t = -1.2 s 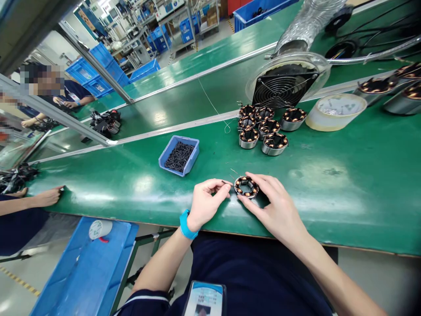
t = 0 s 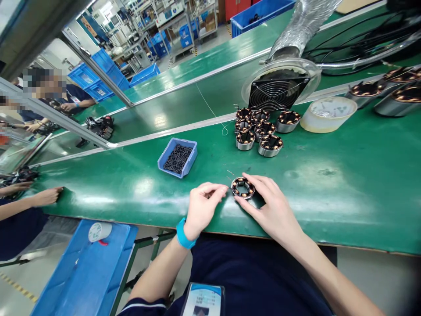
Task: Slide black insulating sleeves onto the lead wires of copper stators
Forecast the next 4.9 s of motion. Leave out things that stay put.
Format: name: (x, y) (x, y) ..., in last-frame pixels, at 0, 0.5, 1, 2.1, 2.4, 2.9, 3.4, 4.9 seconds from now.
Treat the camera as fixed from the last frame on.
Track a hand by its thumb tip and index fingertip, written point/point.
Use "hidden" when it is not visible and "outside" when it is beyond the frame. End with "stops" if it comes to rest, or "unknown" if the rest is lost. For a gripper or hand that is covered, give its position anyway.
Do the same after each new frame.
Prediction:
copper-wound stator: (243, 189) (242, 188) (243, 189) (256, 194) (240, 193) stops
black insulating sleeve: hidden hidden (230, 175) (243, 185) (227, 183) (227, 183) (231, 180) (232, 179)
left hand: (227, 187)/(228, 189) (226, 169)/(225, 170) (231, 171)/(229, 171) (233, 168)/(236, 163) (225, 168)/(225, 167) (227, 170)/(226, 169) (230, 174)/(226, 163) (229, 180)/(230, 192)
right hand: (238, 195)/(241, 174) (238, 195)/(241, 175) (238, 195)/(242, 175) (249, 201)/(256, 182) (234, 200)/(238, 181) stops

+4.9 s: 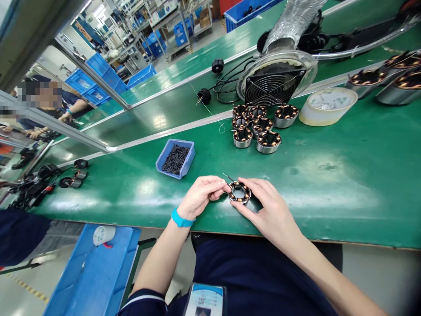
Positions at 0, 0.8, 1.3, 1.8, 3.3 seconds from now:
copper-wound stator: (240, 193) (243, 182) (242, 172) (240, 163) (244, 157)
small blue bin of black sleeves: (175, 158) (175, 158) (159, 183) (71, 296) (64, 315)
left hand: (227, 180)/(229, 192) (197, 170)/(190, 165) (173, 188)/(175, 190) (95, 275)/(100, 276) (195, 115)/(194, 109)
right hand: (234, 200)/(237, 180) (240, 189)/(240, 171) unknown

